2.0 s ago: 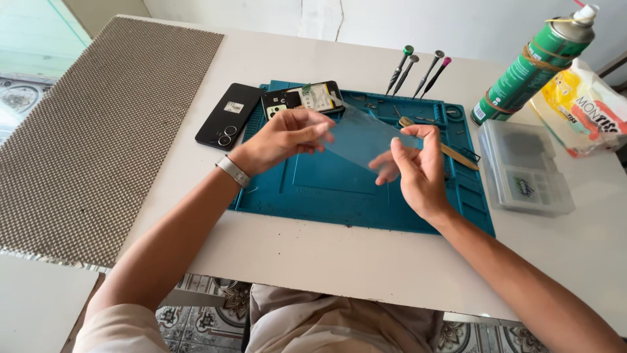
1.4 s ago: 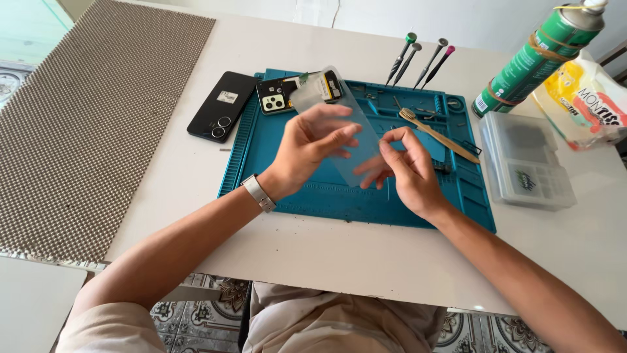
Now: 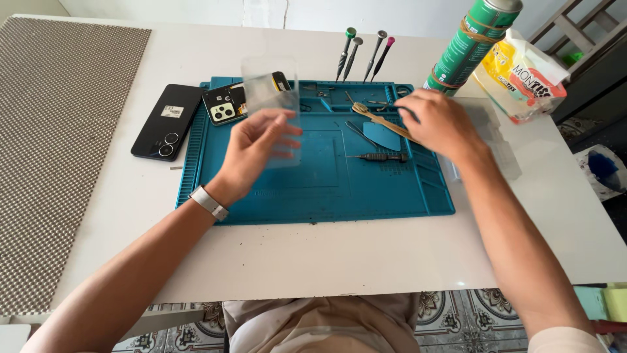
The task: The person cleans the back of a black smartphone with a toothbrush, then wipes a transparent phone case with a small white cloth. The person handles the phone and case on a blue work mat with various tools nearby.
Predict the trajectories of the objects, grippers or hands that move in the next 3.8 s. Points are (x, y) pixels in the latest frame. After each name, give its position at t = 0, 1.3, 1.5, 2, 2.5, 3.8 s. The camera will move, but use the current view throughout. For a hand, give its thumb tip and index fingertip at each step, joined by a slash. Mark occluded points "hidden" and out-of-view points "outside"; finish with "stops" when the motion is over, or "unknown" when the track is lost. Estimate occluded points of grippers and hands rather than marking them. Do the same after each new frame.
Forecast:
transparent phone case: (271, 111) (285, 129) (289, 137) (291, 146) (288, 128) (284, 125)
wooden toothbrush: (389, 125) (374, 139) (373, 139) (379, 139) stops
left hand: (281, 120)/(294, 117) (295, 143)/(307, 135) (295, 144)/(304, 146) (298, 152)/(303, 164) (298, 150)/(303, 135) (295, 145)/(302, 133)
right hand: (403, 111)/(399, 106) (378, 129)/(377, 124) (380, 128)/(379, 122) (386, 113)/(381, 107) (317, 166)/(313, 156) (313, 170)/(315, 165)

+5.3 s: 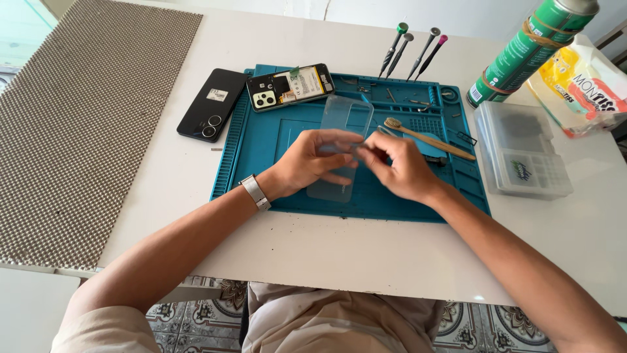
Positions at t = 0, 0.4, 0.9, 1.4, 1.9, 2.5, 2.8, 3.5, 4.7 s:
transparent phone case: (340, 148) (338, 147) (340, 144) (336, 138) (333, 136) (333, 137) (346, 139) (331, 154) (327, 171)
small round whitish wiping pad: (359, 149) (360, 144) (351, 157) (344, 174) (341, 172) (345, 169) (358, 157) (355, 159) (359, 150)
left hand: (348, 160)/(362, 139) (347, 157)/(361, 138) (344, 142)/(358, 138) (340, 136)/(353, 133) (337, 136)/(349, 131) (336, 132)/(350, 130) (308, 108)/(349, 110) (337, 130)/(325, 133) (327, 224)/(348, 172)
right hand: (358, 156)/(367, 163) (362, 147)/(372, 157) (355, 161)/(369, 172) (348, 177)/(355, 177) (348, 174)/(358, 178) (346, 172)/(360, 180) (359, 159)/(369, 171) (358, 161)/(362, 173) (360, 154)/(366, 156)

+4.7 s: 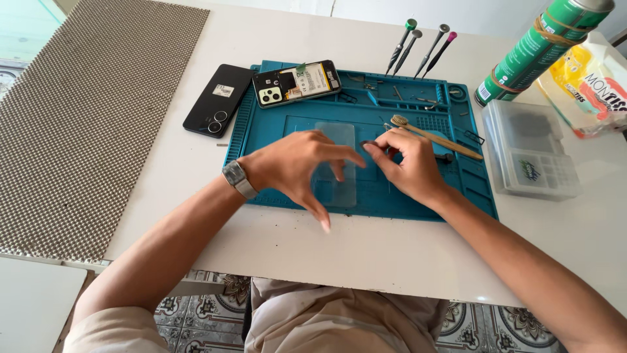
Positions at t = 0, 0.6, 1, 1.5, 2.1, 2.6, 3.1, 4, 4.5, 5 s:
small round whitish wiping pad: (366, 145) (371, 142) (362, 150) (371, 139) (363, 147) (371, 145) (373, 143) (373, 147) (368, 160) (366, 168)
left hand: (334, 218)/(356, 166) (342, 197)/(352, 143) (343, 198)/(352, 142) (344, 198)/(350, 141) (343, 196)/(349, 141) (342, 194)/(352, 139) (338, 200)/(349, 144) stops
right hand: (368, 149)/(373, 151) (369, 140)/(373, 128) (360, 150)/(362, 142) (368, 135)/(374, 132) (362, 143)/(367, 139) (369, 141)/(374, 136) (368, 142)/(376, 140) (370, 146)/(373, 145) (365, 161)/(369, 155) (365, 168)/(369, 162)

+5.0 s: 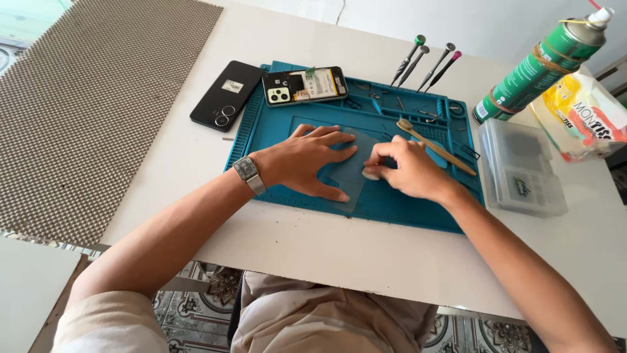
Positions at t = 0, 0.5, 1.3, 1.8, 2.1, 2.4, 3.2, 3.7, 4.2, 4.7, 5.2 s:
small round whitish wiping pad: (370, 174) (370, 173) (368, 178) (372, 160) (364, 167) (364, 174) (368, 175) (370, 172) (363, 188) (361, 194) (365, 186)
right hand: (369, 174)/(374, 169) (369, 170)/(370, 164) (364, 180)/(370, 177) (364, 160)/(371, 158) (359, 167)/(368, 166) (361, 176)/(368, 173) (363, 175)/(371, 173) (364, 176)/(372, 175) (363, 185)/(369, 186) (358, 191)/(367, 191) (359, 189)/(369, 189)

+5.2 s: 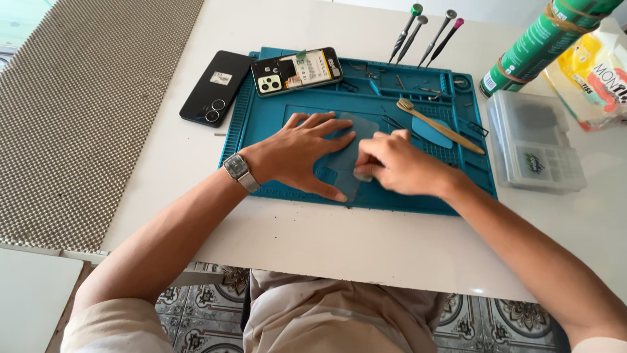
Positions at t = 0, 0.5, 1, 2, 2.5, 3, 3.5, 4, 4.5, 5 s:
transparent phone case: (348, 157) (348, 158) (349, 159) (349, 158) (347, 158) (341, 139) (330, 137) stops
small round whitish wiping pad: (362, 176) (358, 184) (355, 199) (361, 180) (381, 125) (388, 121) (382, 134) (373, 142) (372, 145) (364, 152)
left hand: (338, 206)/(349, 138) (337, 207)/(350, 138) (339, 207)/(352, 138) (338, 207)/(350, 138) (332, 204)/(353, 141) (328, 164)/(342, 138) (330, 155)/(324, 137) (335, 156)/(343, 132) stops
right hand: (356, 179)/(367, 178) (354, 185)/(365, 183) (352, 193)/(363, 191) (355, 182)/(365, 181) (382, 116)/(387, 120) (386, 113)/(390, 114) (378, 129)/(380, 126) (372, 136)/(373, 135) (367, 140)/(370, 138) (363, 147)/(364, 146)

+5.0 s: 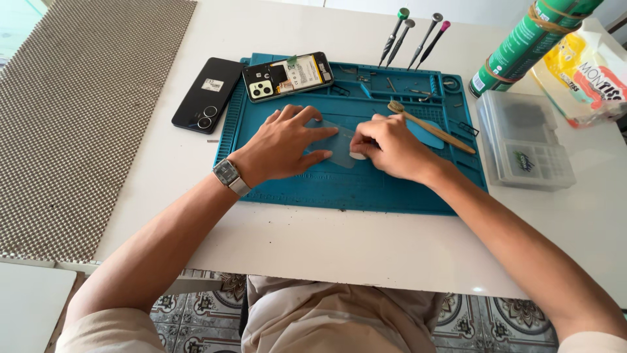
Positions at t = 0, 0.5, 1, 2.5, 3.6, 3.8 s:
transparent phone case: (319, 139) (319, 139) (321, 138) (322, 138) (328, 160) (328, 160)
left hand: (328, 157)/(335, 133) (329, 156)/(336, 132) (329, 157)/(336, 133) (329, 156)/(338, 131) (333, 186)/(343, 153) (332, 187)/(344, 153)

